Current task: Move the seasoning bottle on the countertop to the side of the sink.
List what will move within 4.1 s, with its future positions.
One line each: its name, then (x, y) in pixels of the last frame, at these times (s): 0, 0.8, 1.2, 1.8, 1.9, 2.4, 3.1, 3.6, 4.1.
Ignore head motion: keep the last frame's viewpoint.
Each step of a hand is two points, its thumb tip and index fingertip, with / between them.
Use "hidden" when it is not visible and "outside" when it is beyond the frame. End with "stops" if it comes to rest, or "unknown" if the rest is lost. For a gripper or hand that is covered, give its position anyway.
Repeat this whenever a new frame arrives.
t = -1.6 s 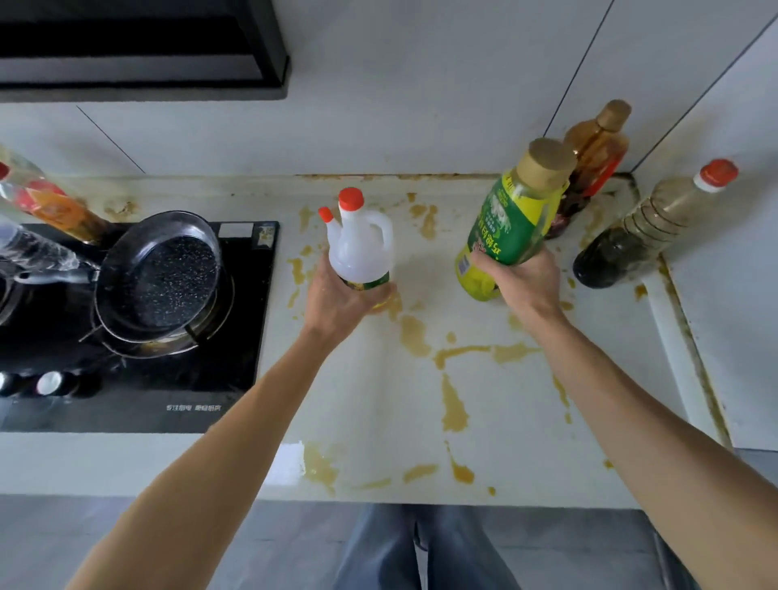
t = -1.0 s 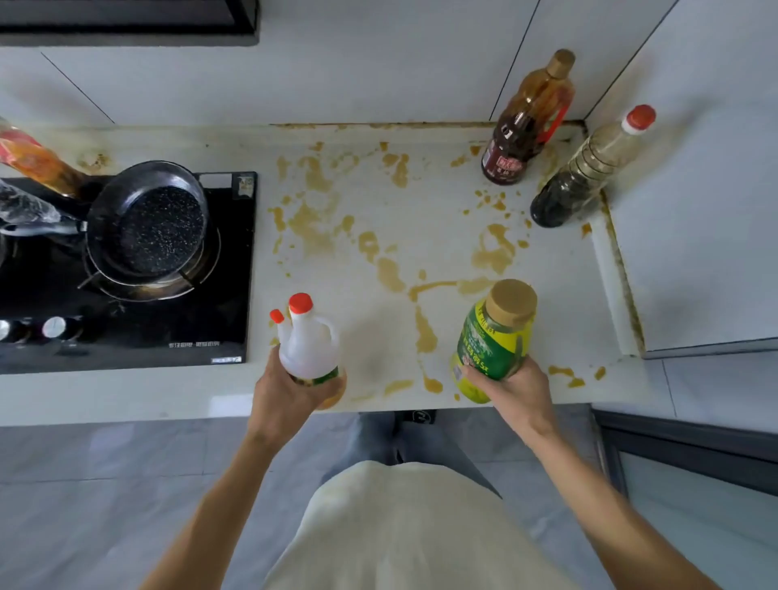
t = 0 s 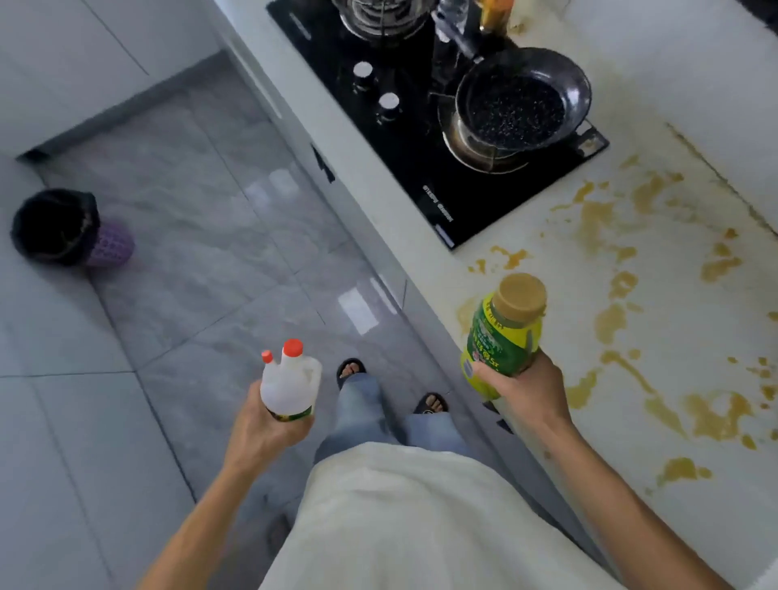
white plastic jug with two red caps: (289, 386) (133, 306) (90, 235) (15, 198) (10, 172) outside outside outside outside
green and yellow bottle with gold cap: (501, 337) (380, 268) (314, 198) (206, 105) (209, 103) (222, 70) outside outside outside
left hand: (309, 418)/(293, 391) (166, 334)/(155, 325) (125, 260)/(112, 254) (43, 222)/(36, 221) (34, 195)/(29, 197) (11, 51)/(1, 50) outside outside outside
right hand: (475, 366)/(496, 349) (324, 288)/(341, 262) (258, 201)/(267, 184) (132, 95)/(140, 75) (131, 91)/(145, 76) (147, 43)/(157, 30) outside outside outside

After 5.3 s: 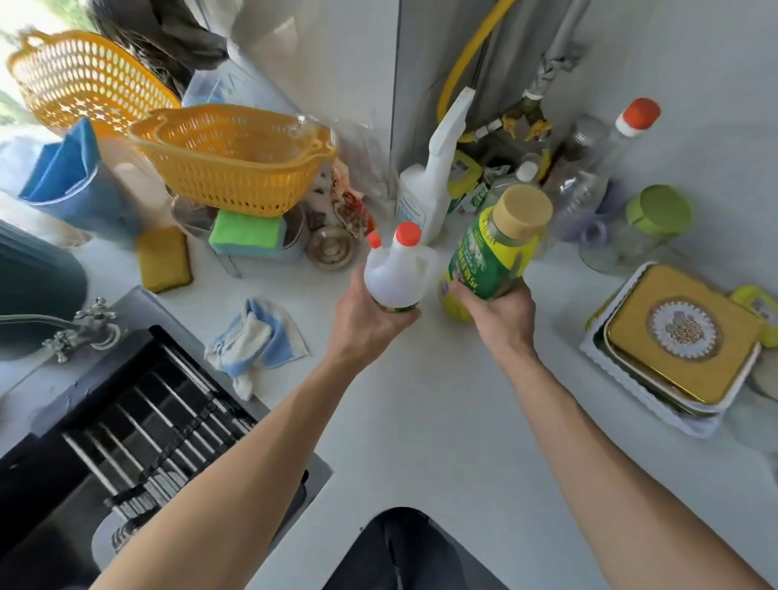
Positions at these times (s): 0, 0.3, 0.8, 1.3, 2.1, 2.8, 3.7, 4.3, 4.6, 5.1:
green and yellow bottle with gold cap: (491, 253) (477, 251) (452, 257) (452, 257) (452, 257) hidden hidden hidden hidden hidden
left hand: (418, 312)/(383, 266) (423, 293)/(385, 249) (385, 344)/(366, 308) (352, 553)/(370, 561) outside outside outside outside outside outside
right hand: (452, 284)/(480, 274) (443, 278)/(468, 267) (470, 333)/(488, 305) outside outside outside outside outside outside unknown

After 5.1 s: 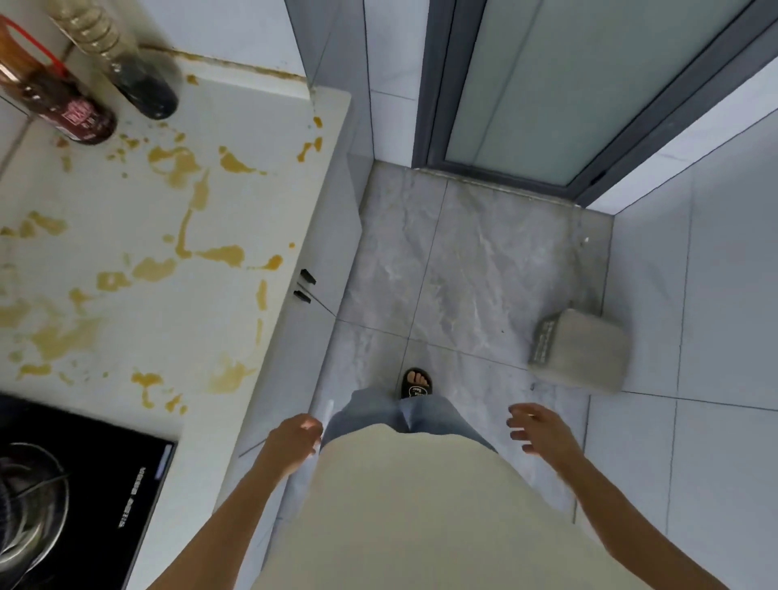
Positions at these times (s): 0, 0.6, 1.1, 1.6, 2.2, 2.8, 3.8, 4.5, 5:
amber sauce bottle with red handle: (51, 92) (51, 92) (51, 92) (51, 92) (51, 92) (29, 86) (97, 188) (242, 310) (443, 385)
clear bottle of dark sauce with red cap: (119, 58) (119, 58) (119, 58) (119, 58) (119, 58) (117, 63) (165, 62) (288, 120) (268, 243)
left hand: (315, 429)/(318, 437) (305, 355)/(312, 360) (295, 253)/(301, 248) (280, 266)/(284, 258) (103, 117)/(77, 139) (58, 62)/(8, 82) (109, 146)/(57, 155) (249, 262)/(206, 300) (437, 352)/(438, 402)
right hand: (518, 416)/(511, 416) (423, 228)/(419, 230) (437, 185)/(433, 191) (265, 92)/(259, 94) (113, 69)/(113, 32) (106, 86)/(90, 42) (151, 70)/(132, 37) (293, 124)/(269, 109) (303, 241)/(260, 242)

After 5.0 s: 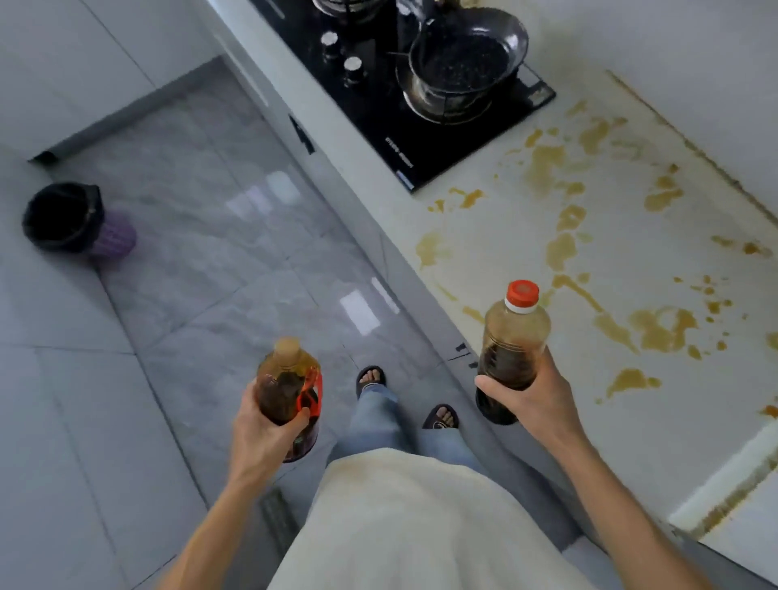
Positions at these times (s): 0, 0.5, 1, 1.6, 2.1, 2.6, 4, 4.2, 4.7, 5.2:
amber sauce bottle with red handle: (289, 398) (192, 408) (149, 288) (104, 277) (68, 155) (57, 97) outside outside outside outside
clear bottle of dark sauce with red cap: (511, 353) (362, 287) (333, 220) (199, 90) (195, 68) (176, 9) outside outside outside outside
left hand: (309, 415)/(277, 382) (207, 411)/(163, 395) (149, 278)/(109, 268) (102, 253)/(67, 251) (45, 119)/(12, 110) (36, 50)/(6, 43) outside outside outside outside
right hand: (475, 382)/(505, 346) (333, 316)/(347, 274) (300, 241)/(320, 207) (159, 99)/(183, 79) (152, 69)/(173, 52) (134, 2)/outside outside outside outside outside

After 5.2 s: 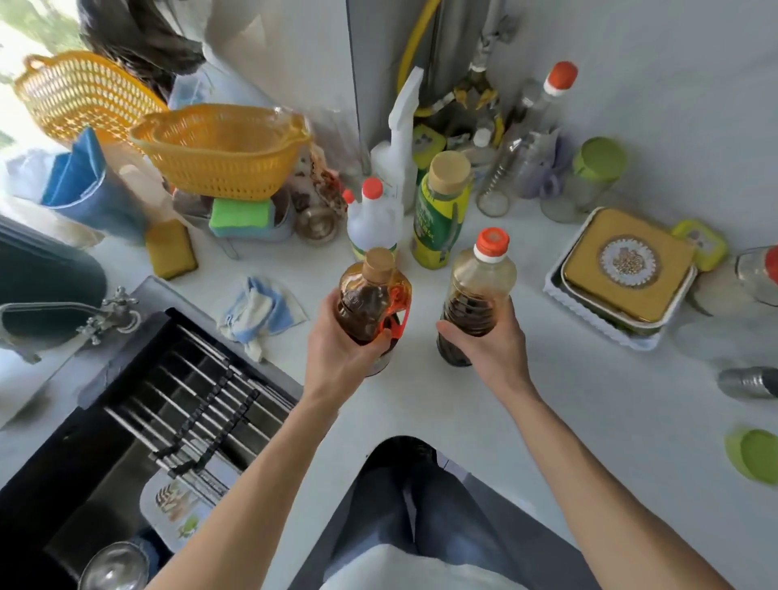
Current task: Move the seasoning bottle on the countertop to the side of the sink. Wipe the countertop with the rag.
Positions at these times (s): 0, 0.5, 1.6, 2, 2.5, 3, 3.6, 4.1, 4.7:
amber sauce bottle with red handle: (373, 307) (376, 285) (383, 281) stops
clear bottle of dark sauce with red cap: (474, 298) (466, 274) (459, 269) stops
left hand: (392, 337)/(354, 290) (401, 307)/(366, 264) (312, 564)/(318, 552) outside outside outside outside outside outside
right hand: (438, 325)/(474, 292) (428, 298)/(460, 264) (494, 518)/(488, 517) (415, 541)/(413, 551) outside outside outside outside outside

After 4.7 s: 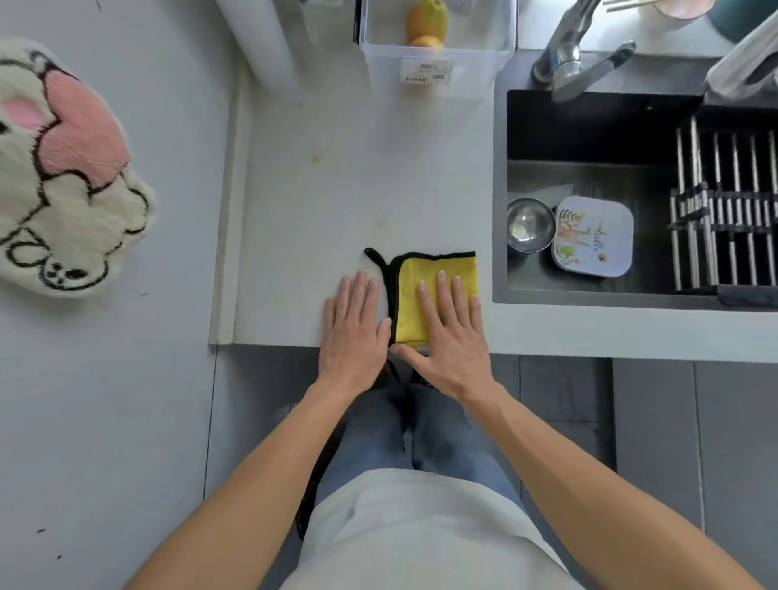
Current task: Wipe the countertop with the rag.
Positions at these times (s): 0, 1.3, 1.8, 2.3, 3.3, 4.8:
yellow rag with black trim: (435, 297) (550, 388) (549, 575) outside outside outside
left hand: (382, 317)/(367, 278) (367, 421)/(377, 413) (402, 424)/(408, 429) (577, 545)/(558, 542) outside outside
right hand: (394, 344)/(426, 283) (559, 384)/(575, 415) (559, 579)/outside outside outside outside

